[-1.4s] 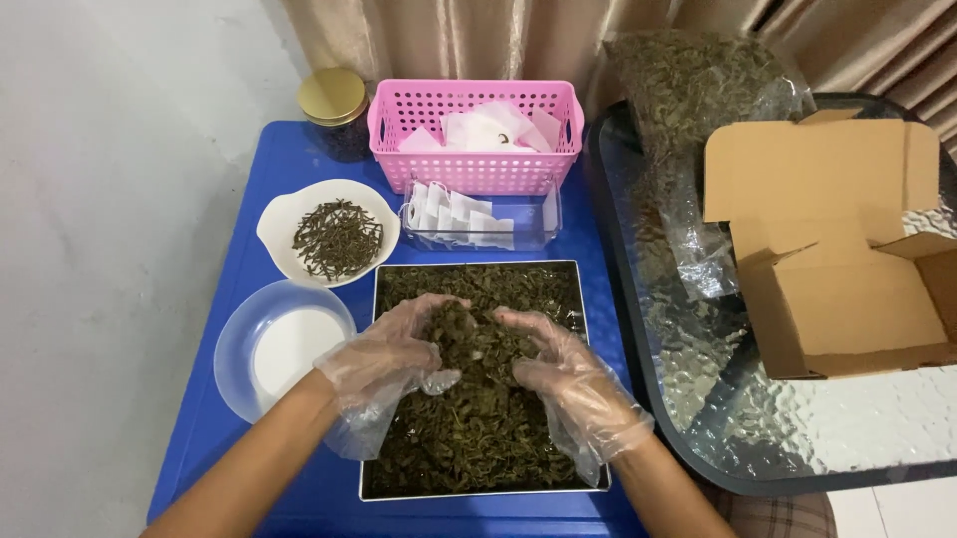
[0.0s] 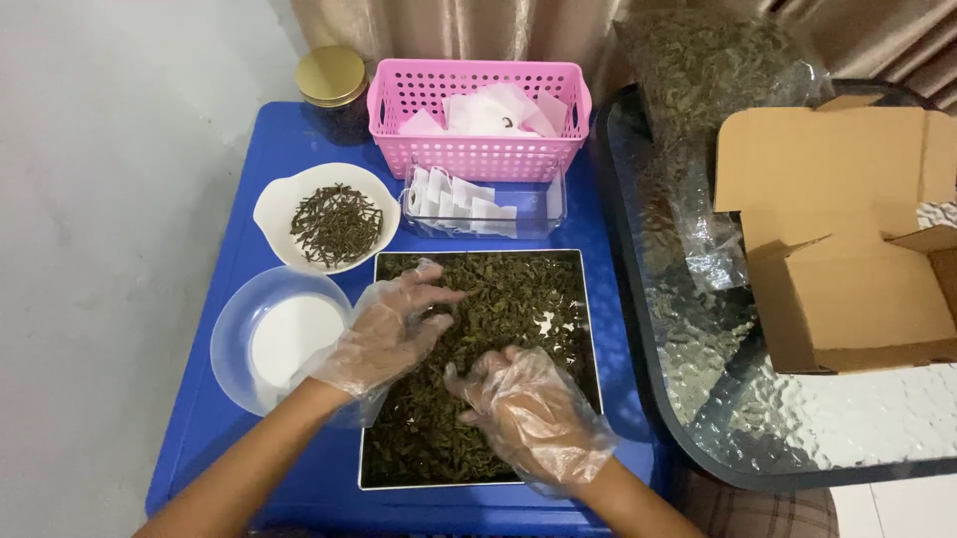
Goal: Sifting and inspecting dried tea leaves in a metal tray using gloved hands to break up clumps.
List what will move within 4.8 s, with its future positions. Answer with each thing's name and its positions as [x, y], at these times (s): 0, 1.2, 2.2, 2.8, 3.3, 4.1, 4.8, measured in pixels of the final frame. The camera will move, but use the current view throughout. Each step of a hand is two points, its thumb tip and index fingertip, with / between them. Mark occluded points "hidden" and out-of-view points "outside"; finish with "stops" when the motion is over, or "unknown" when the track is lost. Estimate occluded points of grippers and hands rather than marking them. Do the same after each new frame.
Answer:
left hand: [446, 316]/[462, 298] [485, 354]/[480, 361] [460, 336]/[476, 291] [472, 356]/[453, 267] [459, 346]/[445, 285] [455, 347]/[466, 300] [449, 347]/[476, 311]
right hand: [530, 362]/[508, 351] [508, 346]/[512, 360] [523, 365]/[483, 347] [490, 320]/[496, 281] [494, 335]/[508, 298] [513, 350]/[499, 315] [550, 353]/[553, 319]

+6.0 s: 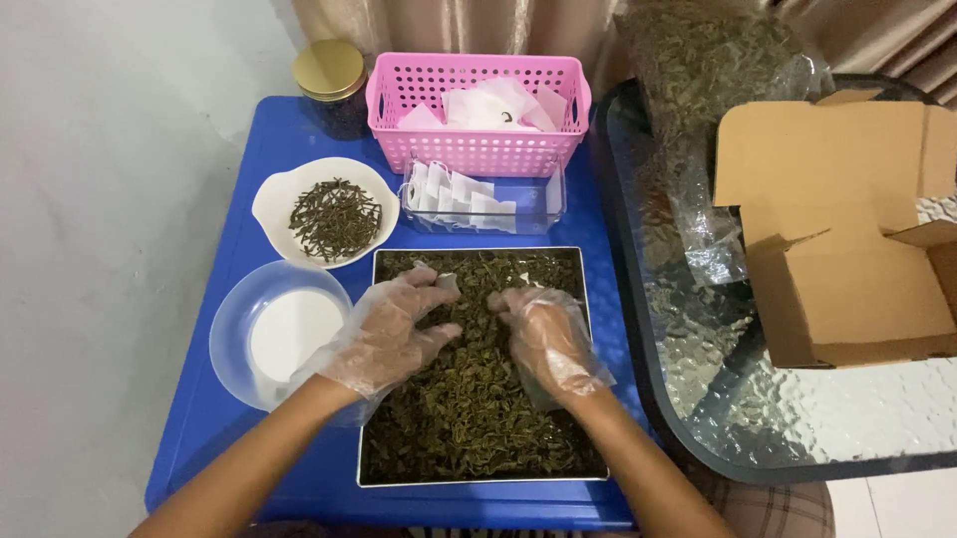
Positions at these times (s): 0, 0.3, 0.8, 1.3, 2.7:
left hand: [455, 330]/[452, 291] [452, 326]/[450, 297] [476, 333]/[472, 320] [464, 312]/[465, 310] [473, 310]/[476, 293]
right hand: [505, 309]/[508, 303] [494, 311]/[498, 299] [477, 312]/[490, 293] [500, 302]/[499, 288] [493, 311]/[505, 307]

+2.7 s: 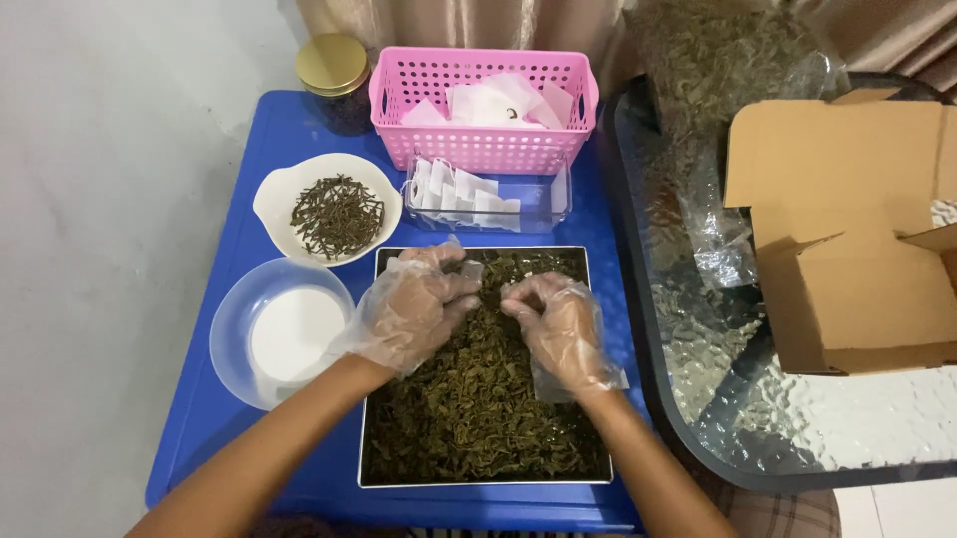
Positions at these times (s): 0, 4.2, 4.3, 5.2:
left hand: [477, 309]/[480, 292] [467, 254]/[480, 262] [483, 284]/[482, 279] [493, 306]/[491, 315]
right hand: [496, 310]/[509, 306] [540, 295]/[531, 295] [525, 303]/[520, 298] [505, 310]/[501, 298]

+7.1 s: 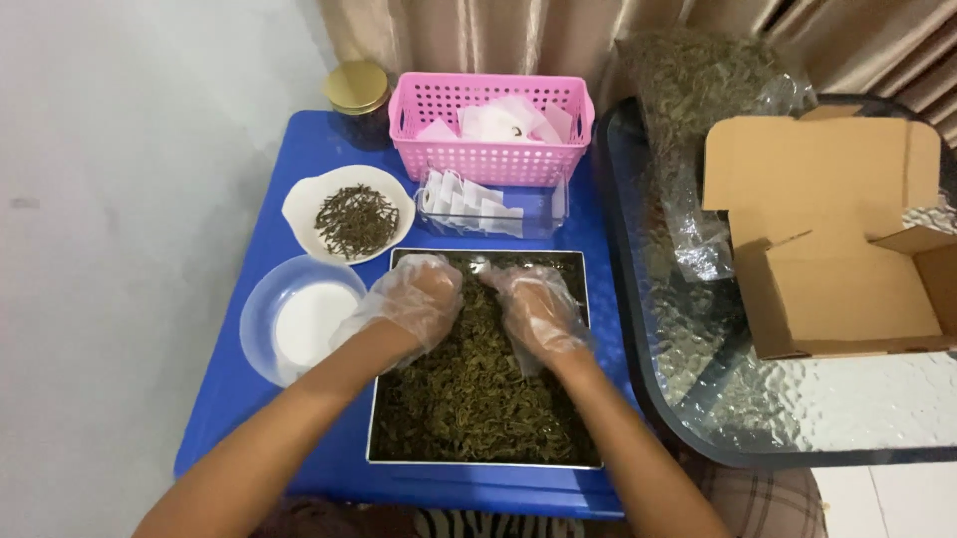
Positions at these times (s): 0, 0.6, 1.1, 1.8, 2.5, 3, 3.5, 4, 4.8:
dried green tea leaves: [478, 366] [486, 366] [499, 368] [484, 358] [480, 354] [479, 343] [482, 343] [488, 345] [486, 350]
left hand: [441, 306]/[428, 313] [460, 350]/[448, 350] [501, 351]/[493, 327] [452, 325]/[447, 306] [450, 371]/[448, 321] [439, 342]/[432, 321] [437, 331]/[442, 323] [483, 353]/[474, 319] [467, 325]/[461, 327]
right hand: [506, 304]/[502, 294] [517, 323]/[510, 313] [500, 325]/[502, 313] [541, 346]/[532, 329] [489, 387]/[488, 309] [499, 355]/[507, 312] [520, 340]/[513, 307] [515, 335]/[502, 305] [515, 325]/[503, 300]

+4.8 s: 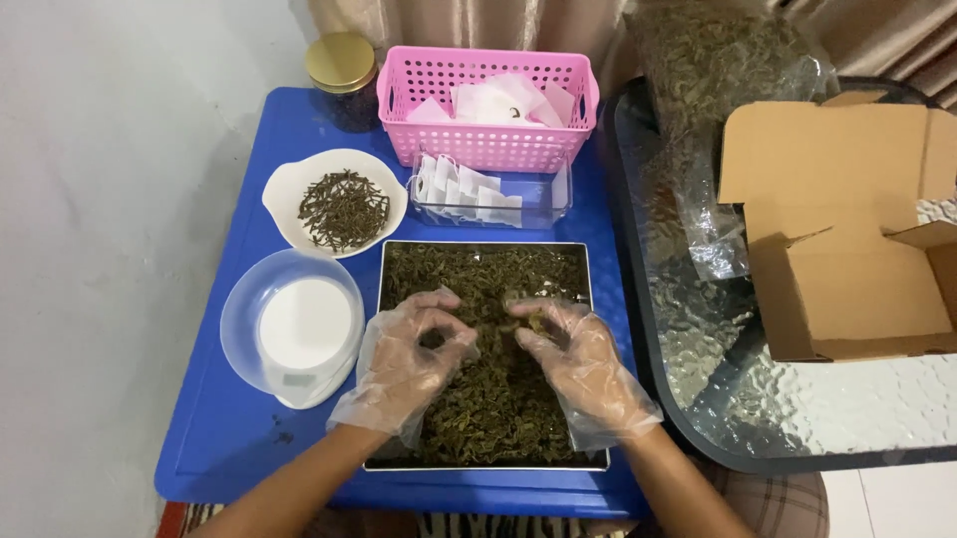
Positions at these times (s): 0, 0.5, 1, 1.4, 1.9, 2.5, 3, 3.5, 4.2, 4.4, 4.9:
dried green tea leaves: [490, 356] [491, 361] [476, 352] [476, 359] [485, 346] [471, 356] [474, 360] [475, 337] [469, 366] [476, 363] [483, 364]
left hand: [470, 329]/[464, 331] [465, 333]/[469, 324] [440, 315]/[462, 300] [441, 324]/[459, 306] [437, 319]/[453, 303] [439, 314]/[450, 299] [447, 323]/[455, 307] [446, 322]/[451, 315] [451, 324]/[455, 332] [471, 334]/[467, 347] [472, 355]/[465, 352]
right hand: [521, 330]/[509, 303] [526, 342]/[533, 333] [482, 405]/[466, 355] [503, 334]/[499, 317] [498, 351]/[462, 347] [527, 334]/[493, 337] [513, 321]/[494, 346] [511, 383]/[483, 350] [478, 363]/[480, 358] [484, 349]/[490, 347] [495, 350]/[491, 341]

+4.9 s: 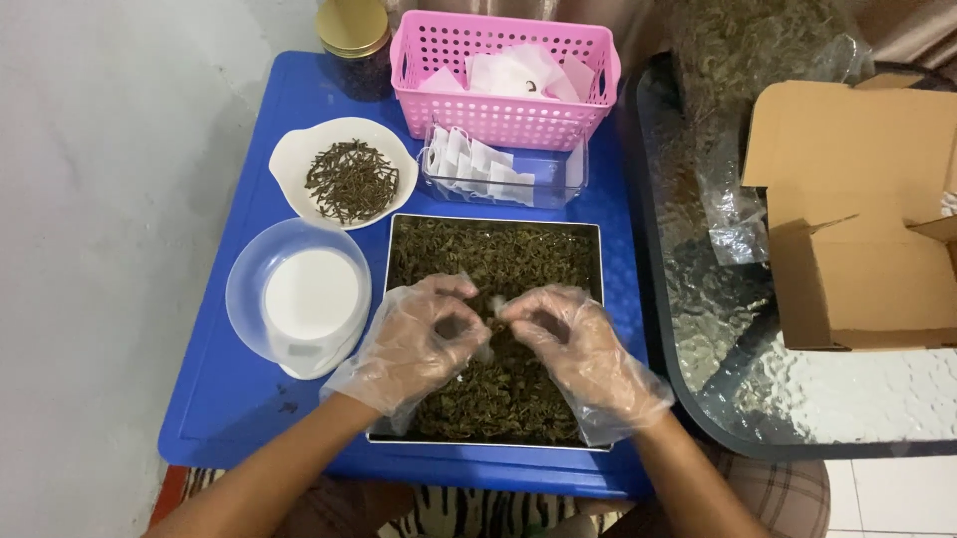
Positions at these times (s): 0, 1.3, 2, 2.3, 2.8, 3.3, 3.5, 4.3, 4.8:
dried green tea leaves: [493, 341] [497, 336] [493, 322] [491, 322] [495, 322] [496, 321] [496, 318] [495, 318] [488, 319]
left hand: [482, 331]/[475, 328] [479, 415]/[453, 355] [476, 340]/[445, 309] [474, 332]/[446, 294] [457, 343]/[458, 291] [455, 342]/[467, 298] [458, 338]/[466, 289] [446, 329]/[453, 307] [490, 344]/[487, 304]
right hand: [506, 327]/[502, 317] [580, 427]/[544, 400] [528, 353]/[515, 316] [530, 354]/[513, 308] [531, 351]/[511, 308] [545, 352]/[519, 300] [549, 340]/[524, 284] [549, 312]/[527, 282] [529, 322]/[514, 290]

